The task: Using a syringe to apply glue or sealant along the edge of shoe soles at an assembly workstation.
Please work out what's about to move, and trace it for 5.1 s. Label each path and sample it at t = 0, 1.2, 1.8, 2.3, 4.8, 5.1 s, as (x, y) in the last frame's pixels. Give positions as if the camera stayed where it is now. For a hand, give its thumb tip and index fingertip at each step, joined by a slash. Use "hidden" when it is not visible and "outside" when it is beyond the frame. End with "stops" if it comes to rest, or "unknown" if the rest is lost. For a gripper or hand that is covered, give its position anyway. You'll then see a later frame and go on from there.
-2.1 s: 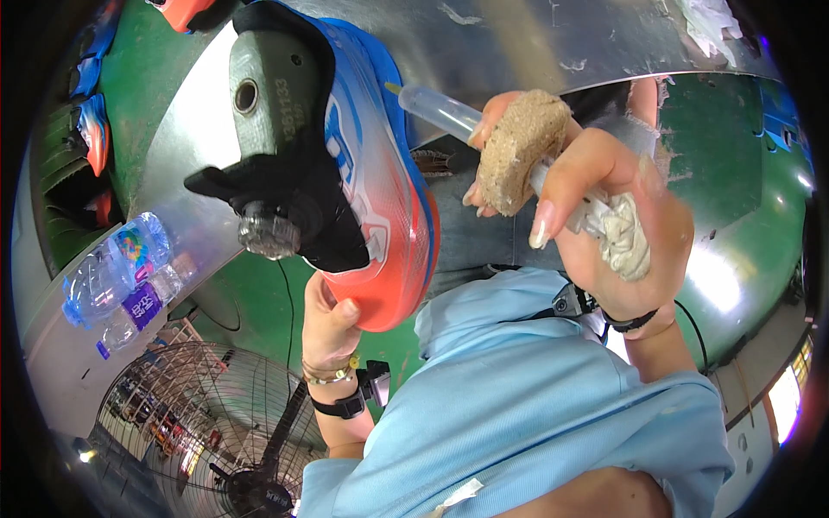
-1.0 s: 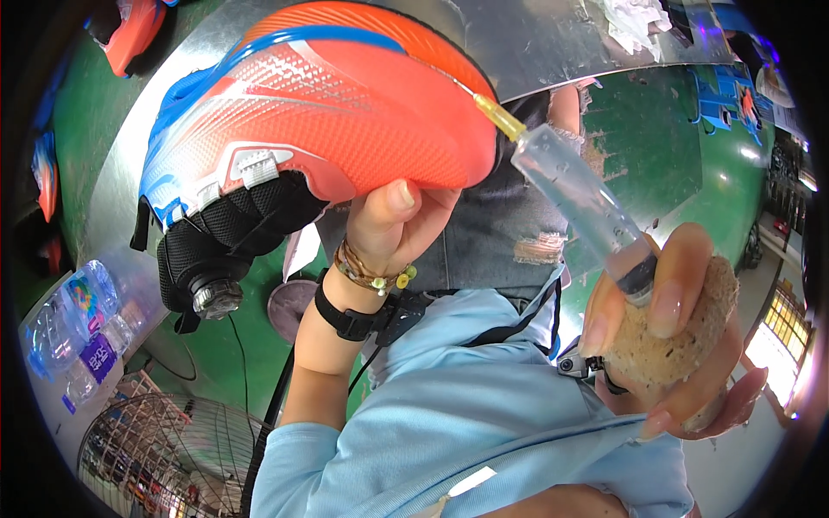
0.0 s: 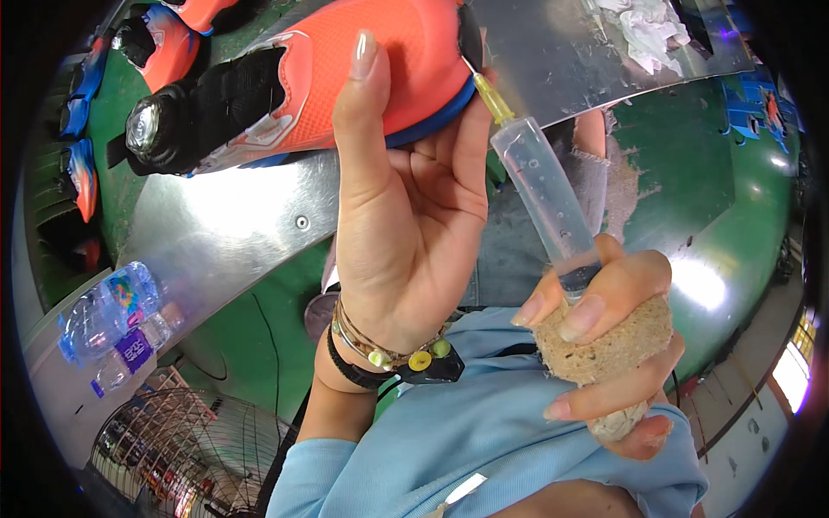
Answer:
syringe with sponge pad: (576, 269) (693, 75) (701, 83) (682, 67) (548, 200) (517, 152)
orange and blue sneaker: (304, 91) (84, 198) stops
orange and blue sneaker: (162, 49) (162, 49) (159, 120) (278, 256) (240, 185) (268, 144)
left hand: (346, 46)/(417, 38) (108, 146)/(143, 142) (148, 204)/(169, 185) (232, 344)/(225, 316) (157, 232)/(175, 222) (140, 152)/(168, 136)
right hand: (672, 434)/(571, 421) (719, 120)/(680, 107) (723, 121)/(686, 106) (701, 90)/(660, 87) (681, 203)/(596, 288) (654, 169)/(561, 250)

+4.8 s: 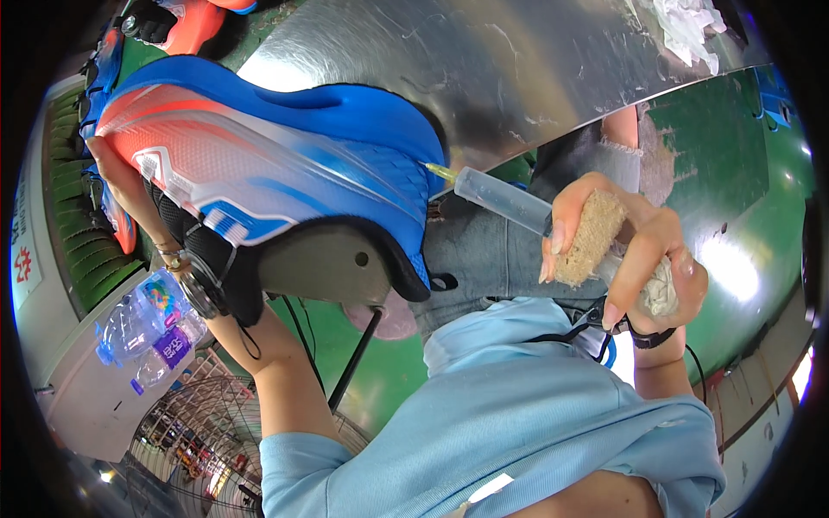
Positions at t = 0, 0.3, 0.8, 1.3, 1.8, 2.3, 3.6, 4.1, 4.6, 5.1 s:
syringe with sponge pad: (570, 231) (538, 182) (473, 175) (510, 268) (639, 349) (688, 316) (720, 254) (707, 66) (714, 52) (738, 53)
orange and blue sneaker: (272, 181) (295, 144) (308, 187) (349, 207) (378, 190) (396, 158) (328, 80) (118, 149) (114, 159) (114, 159)
orange and blue sneaker: (179, 26) (179, 26) (179, 26) (179, 26) (179, 26) (179, 26) (179, 26) (179, 26) (179, 26) (190, 156)
left hand: (192, 231)/(210, 218) (166, 163)/(193, 143) (281, 310)/(300, 285) (391, 329)/(400, 266) (469, 275)/(480, 151) (493, 199)/(500, 65) (444, 97)/(471, 76) (123, 172)/(135, 150) (177, 73)/(220, 68) (207, 241)/(227, 210)
right hand: (708, 255)/(609, 323) (684, 221)/(577, 283) (601, 169)/(526, 254) (688, 288)/(578, 346) (731, 479)/(637, 486) (679, 419)/(720, 429) (674, 410)/(650, 343) (755, 154)/(698, 128) (751, 96)/(715, 81) (758, 87)/(718, 76)

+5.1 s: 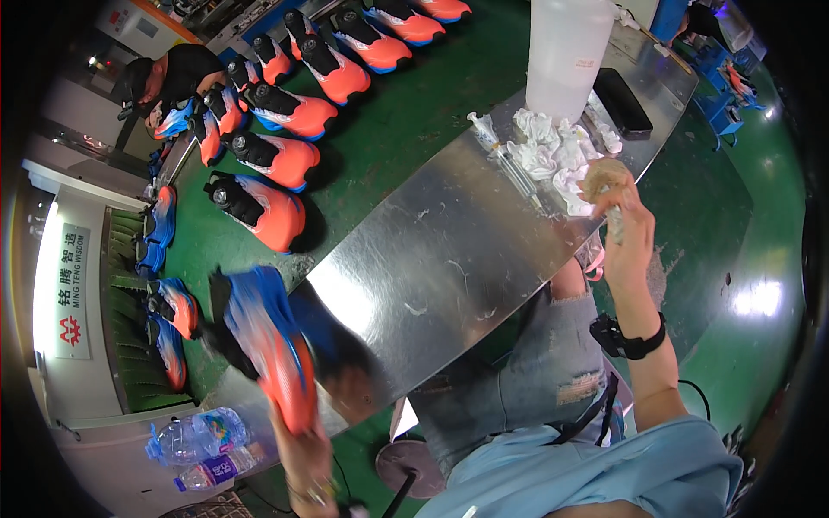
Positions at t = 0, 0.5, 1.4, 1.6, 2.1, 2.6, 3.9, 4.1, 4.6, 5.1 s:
syringe with sponge pad: (606, 181) (592, 199) (559, 396) (515, 379) (441, 369) (456, 378) (423, 396) (432, 403) (511, 437) (563, 400)
orange and blue sneaker: (266, 343) (335, 422) (310, 430) (305, 397) (296, 374) (298, 375) (364, 400) (365, 397) (377, 386) (386, 348)
left hand: (271, 400)/(284, 382) (260, 465)/(248, 451) (343, 484)/(238, 336) (295, 442)/(206, 307) (215, 388)/(159, 321) (178, 350)/(152, 316) (384, 473)/(395, 445) (392, 470)/(403, 434) (425, 434)/(444, 367) (425, 371)/(445, 311)
right hand: (626, 198)/(598, 214) (614, 200)/(585, 222) (719, 460)/(636, 474) (654, 427)/(592, 466) (541, 354)/(501, 420) (533, 362)/(497, 419) (468, 386)/(460, 429) (477, 393)/(468, 437) (580, 473)/(544, 502) (620, 461)/(589, 481)

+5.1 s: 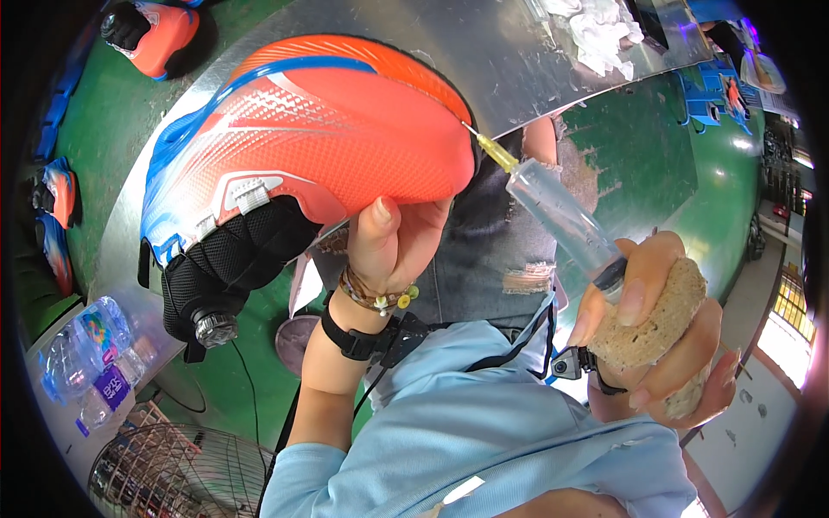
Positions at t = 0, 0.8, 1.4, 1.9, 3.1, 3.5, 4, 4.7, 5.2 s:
syringe with sponge pad: (611, 278) (521, 295) (652, 158) (667, 77) (624, 50) (703, 99) (728, 245) (631, 238) (468, 218)
orange and blue sneaker: (298, 168) (256, 107) (175, 191) (62, 180) stops
orange and blue sneaker: (153, 36) (153, 36) (153, 36) (153, 36) (236, 280) (173, 366) (161, 433) (52, 350) (126, 238)
left hand: (364, 202)/(397, 123) (294, 98)/(371, 89) (219, 244)/(249, 201) (89, 136)/(125, 122) (134, 291)/(130, 260) (85, 319)/(47, 205) unknown
right hand: (716, 382)/(645, 411) (584, 430)/(526, 400) (692, 255)/(629, 233) (681, 111)/(653, 115) (622, 61)/(601, 68) (780, 215)/(657, 208) unknown

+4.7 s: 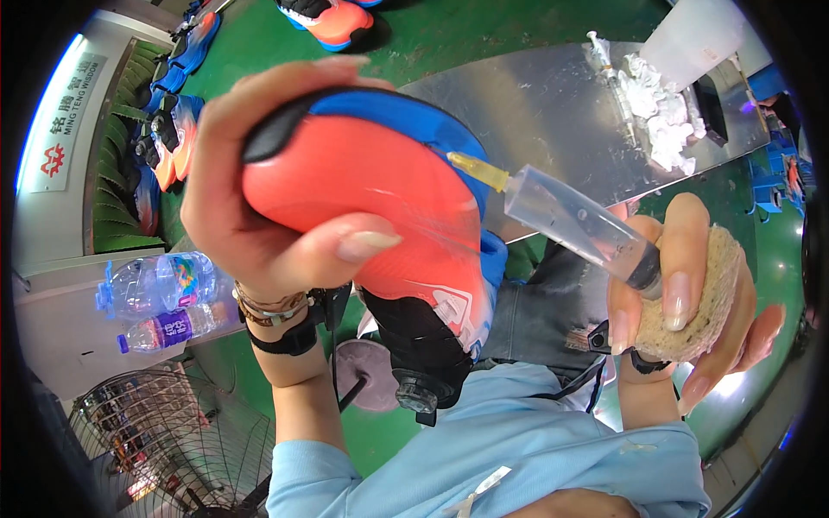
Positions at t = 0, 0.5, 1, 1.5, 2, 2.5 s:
syringe with sponge pad: (644, 265) (564, 257) (543, 286) (556, 278) (509, 259) (512, 294)
orange and blue sneaker: (389, 227) (383, 199) (348, 229) (352, 242) (349, 252) (402, 290)
left hand: (396, 247)/(301, 61) (232, 159)/(198, 85) (202, 106)/(200, 89) (218, 162)/(216, 151) (258, 320)/(259, 316) (411, 392)/(408, 344)
right hand: (788, 321)/(690, 399) (696, 275)/(617, 353) (659, 280)/(579, 355) (637, 279)/(582, 341) (569, 262)/(526, 315) (557, 299)/(527, 346)

